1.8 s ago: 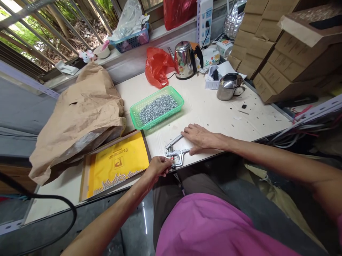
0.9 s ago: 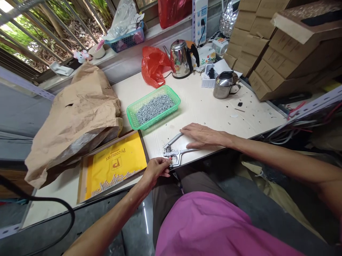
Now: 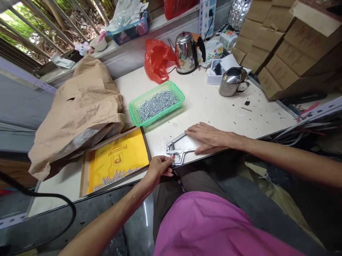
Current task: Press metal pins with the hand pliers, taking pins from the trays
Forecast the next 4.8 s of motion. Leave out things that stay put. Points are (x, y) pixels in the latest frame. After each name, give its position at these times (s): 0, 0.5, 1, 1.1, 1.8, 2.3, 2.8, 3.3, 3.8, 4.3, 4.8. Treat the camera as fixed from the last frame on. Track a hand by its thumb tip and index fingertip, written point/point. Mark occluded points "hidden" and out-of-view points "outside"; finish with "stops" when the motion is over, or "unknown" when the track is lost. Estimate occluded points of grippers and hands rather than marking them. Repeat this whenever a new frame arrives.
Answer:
silver hand pliers: (179, 149) (179, 149) (183, 142) (183, 142) (179, 143) (175, 149) (177, 154) (178, 156) (178, 156) (176, 149) (177, 147)
small metal pin: hidden hidden hidden hidden hidden hidden hidden hidden hidden (164, 158) (171, 157)
left hand: (177, 158)/(173, 163) (178, 157)/(177, 152) (192, 149)/(192, 138) (193, 147)/(192, 140) (195, 151)/(193, 140) (208, 164)/(203, 150) (208, 171)/(203, 155) (112, 178)/(116, 179) (113, 179)/(116, 180) (166, 158)/(164, 160) (176, 155)/(171, 161)
right hand: (195, 153)/(186, 136) (194, 151)/(185, 140) (198, 150)/(196, 140) (196, 146)/(196, 140) (193, 141)/(190, 132) (175, 146)/(175, 146) (147, 146)/(146, 147) (153, 119)/(151, 113) (177, 140)/(174, 139) (188, 149)/(189, 150) (189, 148)/(190, 150)

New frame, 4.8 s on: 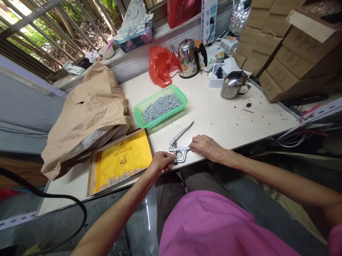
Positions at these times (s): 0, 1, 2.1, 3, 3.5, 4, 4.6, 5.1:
silver hand pliers: (181, 148) (181, 148) (183, 142) (185, 151) (182, 155) (182, 155) (181, 153) (181, 149)
small metal pin: hidden hidden hidden hidden hidden hidden (138, 163) (175, 158)
left hand: (180, 155)/(175, 161) (177, 154)/(174, 156) (195, 149)/(194, 139) (212, 176)/(207, 159) (108, 184)/(107, 190) (110, 176)/(109, 178) (139, 165)/(140, 165) (176, 158)/(173, 162)
right hand: (192, 149)/(193, 150) (194, 148)/(190, 137) (199, 145)/(197, 137) (162, 158)/(163, 160) (159, 118)/(158, 115) (186, 146)/(184, 146) (192, 155)/(189, 155) (192, 153)/(190, 152)

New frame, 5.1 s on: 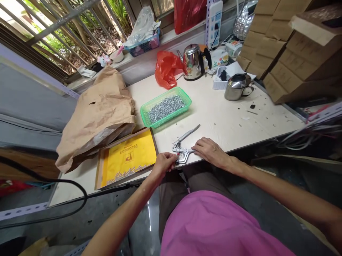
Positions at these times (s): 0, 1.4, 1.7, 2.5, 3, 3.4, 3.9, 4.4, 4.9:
silver hand pliers: (184, 148) (190, 144) (189, 142) (183, 147) (184, 149) (180, 160) (180, 160) (181, 149) (180, 147)
small metal pin: hidden hidden hidden hidden hidden hidden hidden (160, 155) (176, 158)
left hand: (179, 156)/(177, 160) (195, 152)/(195, 137) (197, 151)/(196, 139) (206, 158)/(206, 148) (215, 179)/(212, 163) (124, 176)/(129, 177) (117, 181)/(118, 181) (159, 155)/(158, 158) (177, 157)/(176, 161)
right hand: (195, 152)/(193, 151) (200, 152)/(193, 136) (204, 151)/(200, 140) (198, 131)/(199, 131) (175, 163)/(179, 164) (158, 132)/(156, 129) (178, 133)/(173, 129) (192, 155)/(190, 153) (190, 149)/(190, 149)

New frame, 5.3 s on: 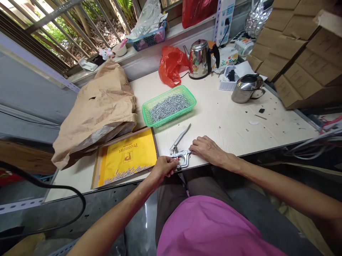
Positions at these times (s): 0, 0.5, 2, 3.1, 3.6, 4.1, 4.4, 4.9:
silver hand pliers: (182, 150) (183, 151) (189, 143) (183, 150) (188, 151) (183, 160) (183, 160) (183, 153)
left hand: (181, 162)/(177, 167) (180, 162)/(176, 168) (193, 153)/(192, 138) (211, 169)/(209, 156) (216, 178)/(210, 160) (141, 170)/(144, 167) (113, 178)/(117, 181) (129, 166)/(130, 167)
right hand: (192, 151)/(193, 152) (195, 157)/(184, 136) (202, 153)/(199, 140) (188, 139)/(185, 137) (172, 166)/(174, 168) (157, 104)/(161, 101) (174, 141)/(172, 137) (191, 158)/(189, 156)

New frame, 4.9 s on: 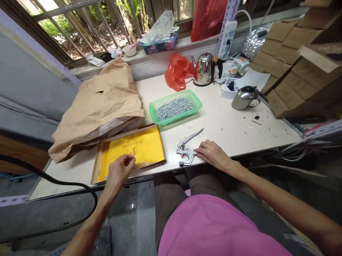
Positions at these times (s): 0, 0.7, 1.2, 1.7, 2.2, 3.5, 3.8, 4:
silver hand pliers: (189, 149) (188, 148) (188, 148) (189, 148) (189, 147) (196, 144) (194, 145) (194, 146)
small metal pin: (134, 158) (185, 154) (185, 157) (186, 157) (185, 157) hidden hidden hidden
left hand: (136, 160)/(135, 161) (188, 153)/(182, 158) (191, 155)/(183, 161) (192, 158)/(184, 162) (192, 158)/(185, 162) (200, 152)/(201, 138) (203, 150)/(204, 146) (204, 148)/(203, 151)
right hand: (197, 155)/(194, 153) (198, 150)/(196, 149) (198, 149)/(197, 150) (199, 150)/(198, 151) (203, 153)/(193, 130) (209, 153)/(206, 142) (207, 150)/(208, 147) (206, 148)/(208, 150)

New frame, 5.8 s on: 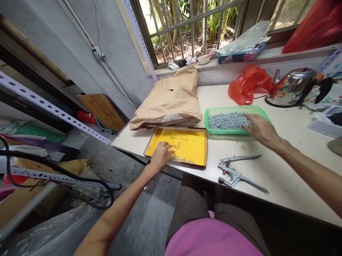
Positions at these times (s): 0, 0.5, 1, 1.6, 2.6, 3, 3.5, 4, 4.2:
silver hand pliers: (236, 172) (236, 172) (236, 172) (236, 172) (233, 167) (234, 165) stops
small metal pin: hidden hidden hidden hidden (190, 156) (214, 162) (227, 170) stops
left hand: (172, 149)/(172, 146) (146, 150)/(148, 147) (142, 151)/(145, 147) (175, 143)/(175, 147) (190, 159)/(190, 160) (216, 163)/(212, 164) (234, 171)/(223, 172) (232, 174)/(223, 174) (232, 175)/(222, 175)
right hand: (241, 122)/(240, 115) (200, 166)/(198, 163) (199, 163)/(200, 165) (200, 168)/(198, 169) (247, 178)/(241, 174) (249, 176)/(242, 174) stops

